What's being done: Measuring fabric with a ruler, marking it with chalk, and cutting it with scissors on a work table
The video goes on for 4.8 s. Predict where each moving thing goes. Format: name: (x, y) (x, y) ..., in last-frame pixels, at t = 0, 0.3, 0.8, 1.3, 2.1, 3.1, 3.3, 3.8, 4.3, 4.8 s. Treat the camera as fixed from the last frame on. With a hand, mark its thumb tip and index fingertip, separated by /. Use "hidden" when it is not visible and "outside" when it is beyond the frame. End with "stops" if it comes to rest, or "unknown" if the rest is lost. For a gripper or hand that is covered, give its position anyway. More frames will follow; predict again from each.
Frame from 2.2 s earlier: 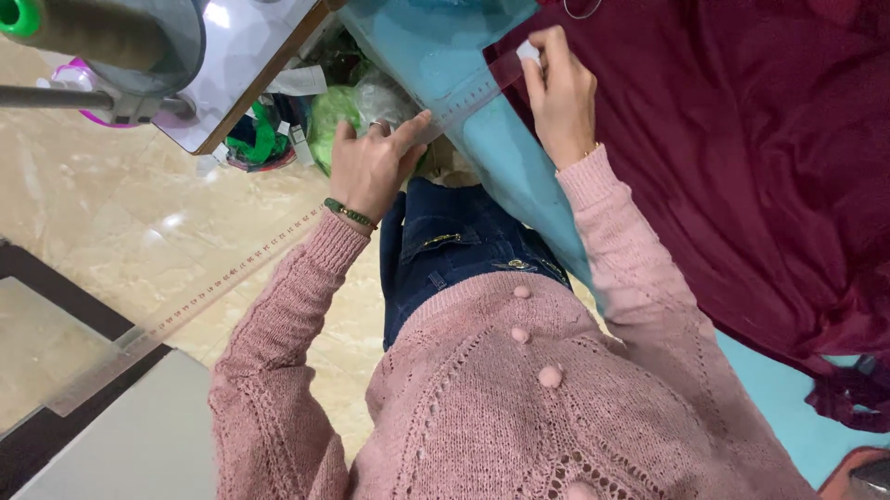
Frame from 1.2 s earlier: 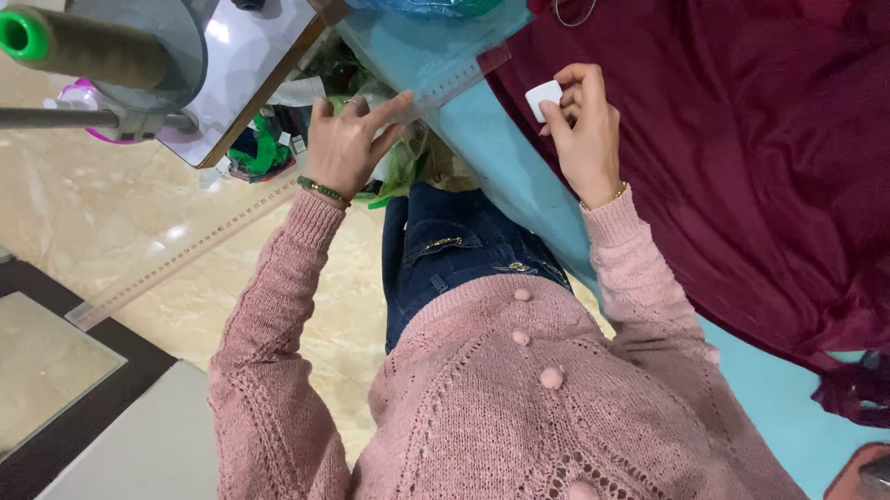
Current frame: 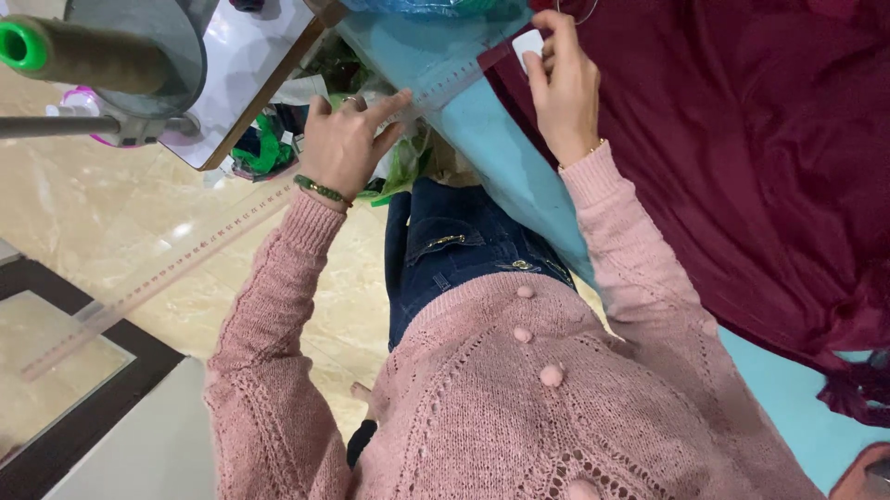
long clear plastic ruler: (278, 203) (272, 204) (274, 215) (352, 280) outside outside stops
white tailor's chalk: (528, 46) (521, 42) (521, 41) (554, 164) outside hidden hidden hidden hidden hidden
burgundy fabric garment: (744, 167) (744, 167) (744, 167) (744, 167) (744, 167) (744, 167) (744, 167) (744, 167) (744, 167) (771, 286)
burgundy fabric strip: (855, 392) (855, 392) (855, 392) (855, 392) (855, 392) (847, 376) (857, 383) (856, 379) outside outside
left hand: (406, 123)/(406, 93) (409, 124)/(407, 91) (410, 123)/(411, 94) (440, 191)/(457, 165) (681, 331)/(717, 313) (709, 338)/(725, 300) (711, 340)/(727, 302) (757, 392)/(776, 355) (770, 372)/(814, 365) (793, 395)/(806, 370)
right hand: (534, 53)/(535, 27) (525, 47)/(525, 30) (524, 44)/(524, 35) (543, 161)/(550, 135) outside/(888, 368) outside outside (888, 385)/(889, 391) outside outside

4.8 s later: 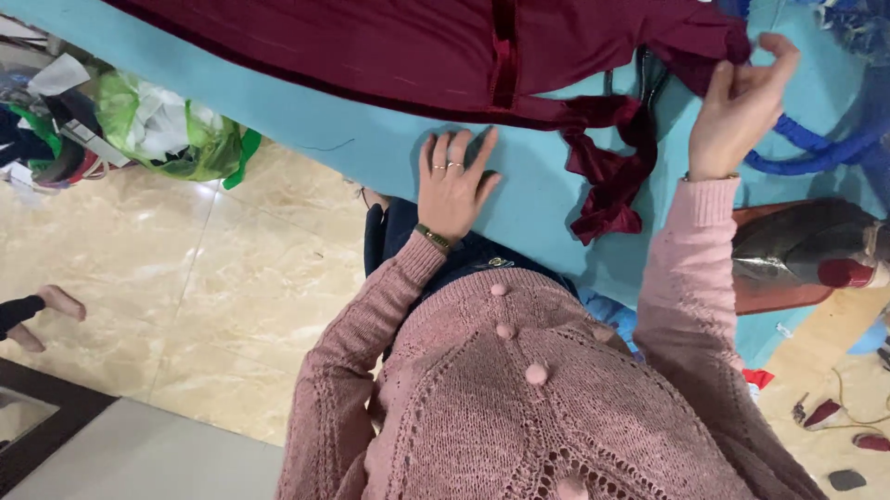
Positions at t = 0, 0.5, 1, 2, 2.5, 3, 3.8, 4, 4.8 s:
large black tailor's scissors: (641, 78) (641, 78) (658, 87) (718, 162) (681, 138) (627, 109) (610, 106) (611, 107) (604, 103)
burgundy fabric garment: (431, 49) (480, 41) stops
left hand: (502, 172)/(494, 131) (510, 158)/(499, 123) (519, 166)/(516, 116) (531, 162)/(523, 114) (539, 164)/(529, 117) stops
right hand: (734, 70)/(760, 41) (648, 98)/(656, 79) (656, 123)/(686, 98) (709, 230)/(668, 194) (724, 166)/(672, 138) (665, 133)/(618, 118) (636, 130)/(606, 115) (634, 129)/(607, 114) (631, 124)/(612, 119)

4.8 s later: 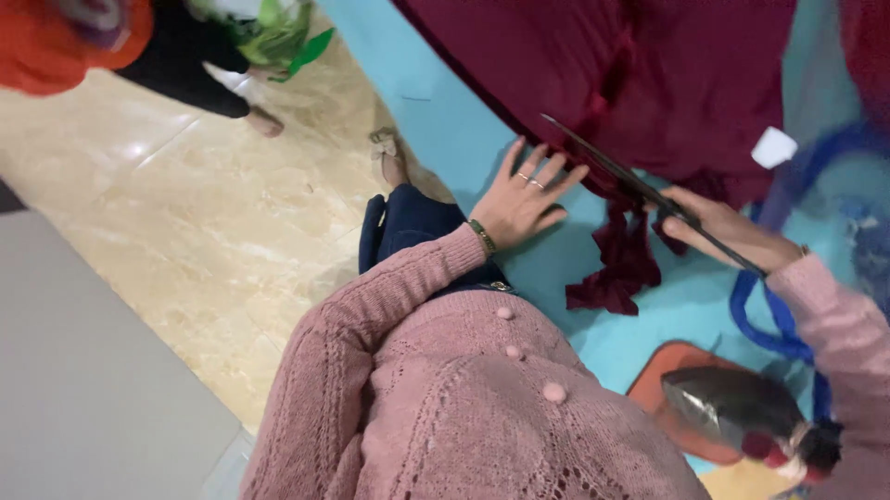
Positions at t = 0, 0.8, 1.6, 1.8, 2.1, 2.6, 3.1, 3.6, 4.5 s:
large black tailor's scissors: (649, 192) (647, 188) (648, 191) (647, 189) (640, 186) (638, 187) (614, 170) (604, 165) (580, 137)
right hand: (661, 222)/(646, 209) (667, 217)/(646, 215) (663, 219)/(641, 219) (660, 221)/(641, 220) (655, 219)/(640, 208) (649, 212)/(645, 225) (620, 192)/(621, 192) (606, 184)/(612, 174) (583, 155)/(595, 150)

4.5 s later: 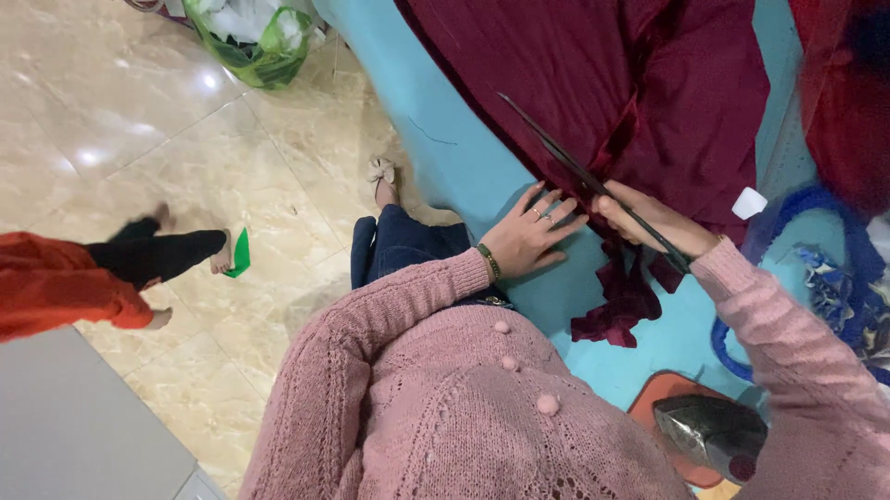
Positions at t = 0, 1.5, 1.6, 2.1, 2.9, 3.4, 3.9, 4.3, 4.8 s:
large black tailor's scissors: (590, 181) (516, 101) (517, 103) (495, 77) (460, 36) (465, 53) outside outside outside
left hand: (568, 254)/(587, 217) (540, 262)/(564, 227) (535, 257)/(559, 223) (468, 119)/(470, 104) (431, 75)/(436, 38) (425, 78)/(435, 40) (422, 82)/(434, 45) (422, 84)/(432, 48) (420, 89)/(430, 52)
right hand: (596, 198)/(599, 192) (529, 109)/(525, 147) (528, 110)/(527, 149) (502, 77)/(497, 111) (463, 33)/(467, 75) (459, 51)/(467, 80) outside/(438, 53) outside/(426, 23) outside/(415, 11)

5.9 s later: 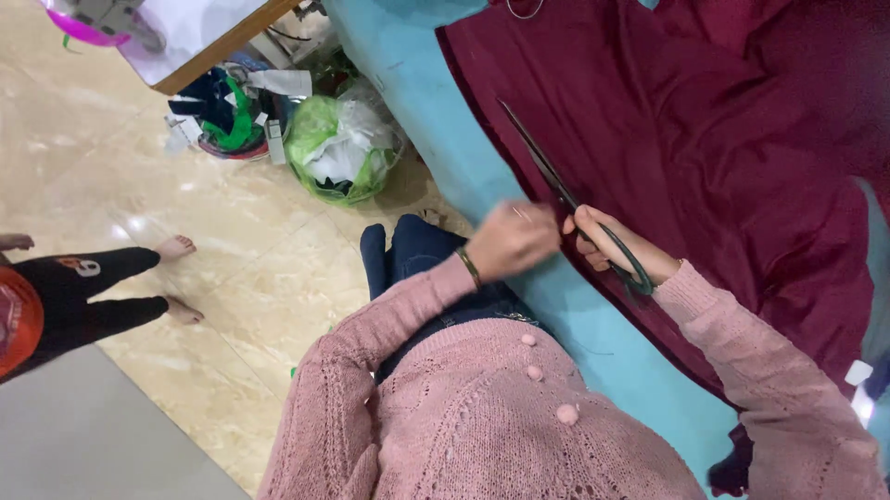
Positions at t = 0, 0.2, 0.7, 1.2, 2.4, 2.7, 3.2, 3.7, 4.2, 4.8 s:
large black tailor's scissors: (567, 197) (560, 192) (553, 195) (538, 177) (520, 160) (517, 159) (521, 187) (619, 336) (698, 453) (722, 467)
burgundy fabric garment: (681, 174) (681, 174) (681, 174) (681, 174) (681, 174) (681, 174) (681, 174) (681, 174) (681, 174) (688, 221)
burgundy fabric strip: (731, 458) (731, 458) (731, 458) (731, 458) (731, 458) (731, 458) (731, 458) (627, 323) (657, 360) (635, 360)
left hand: (556, 250)/(560, 243) (485, 127)/(483, 103) (459, 70)/(452, 31) (463, 70)/(446, 25) (463, 67)/(446, 22) (464, 68)/(447, 22) (485, 80)/(455, 24) (466, 71)/(465, 66) (726, 384)/(735, 376) (742, 328)/(743, 327)
right hand: (581, 203)/(568, 232) (568, 194)/(557, 219) (562, 183)/(549, 212) (537, 154)/(531, 189) (510, 134)/(508, 168) (504, 133)/(507, 167) (532, 188)/(525, 203) (651, 357)/(649, 350) (735, 459)/(745, 482) (757, 486)/outside

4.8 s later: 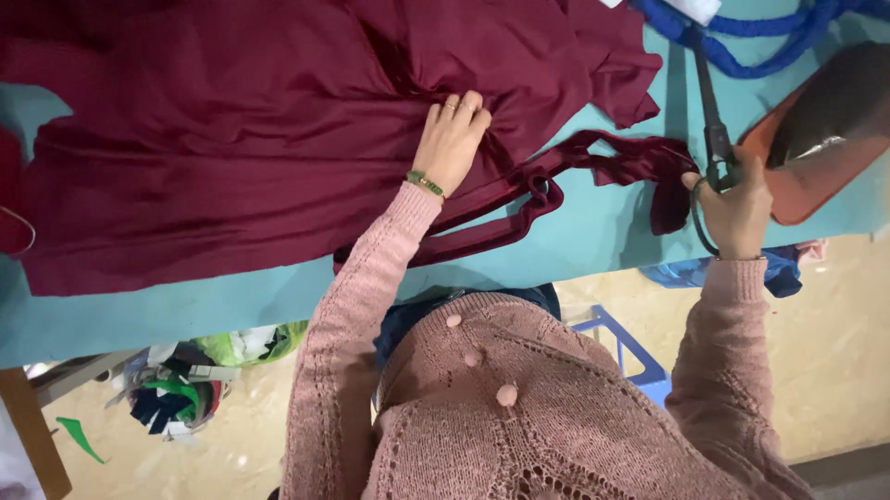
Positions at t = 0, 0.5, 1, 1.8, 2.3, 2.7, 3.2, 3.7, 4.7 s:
large black tailor's scissors: (718, 146) (711, 132) (606, 81) (557, 25) stops
burgundy fabric garment: (327, 139) (255, 130) (188, 123) (195, 60) (195, 60) (193, 61) (230, 146) (216, 203) (242, 231)
burgundy fabric strip: (535, 187) (535, 187) (535, 187) (546, 195) (532, 155) stops
right hand: (689, 176)/(733, 152) (688, 179)/(726, 147) (595, 126)/(621, 74) (468, 242)/(462, 214) (401, 96)/(399, 64) (97, 71)/outside (208, 329)/(216, 306) (109, 98)/(94, 58) (250, 229)/(252, 172)

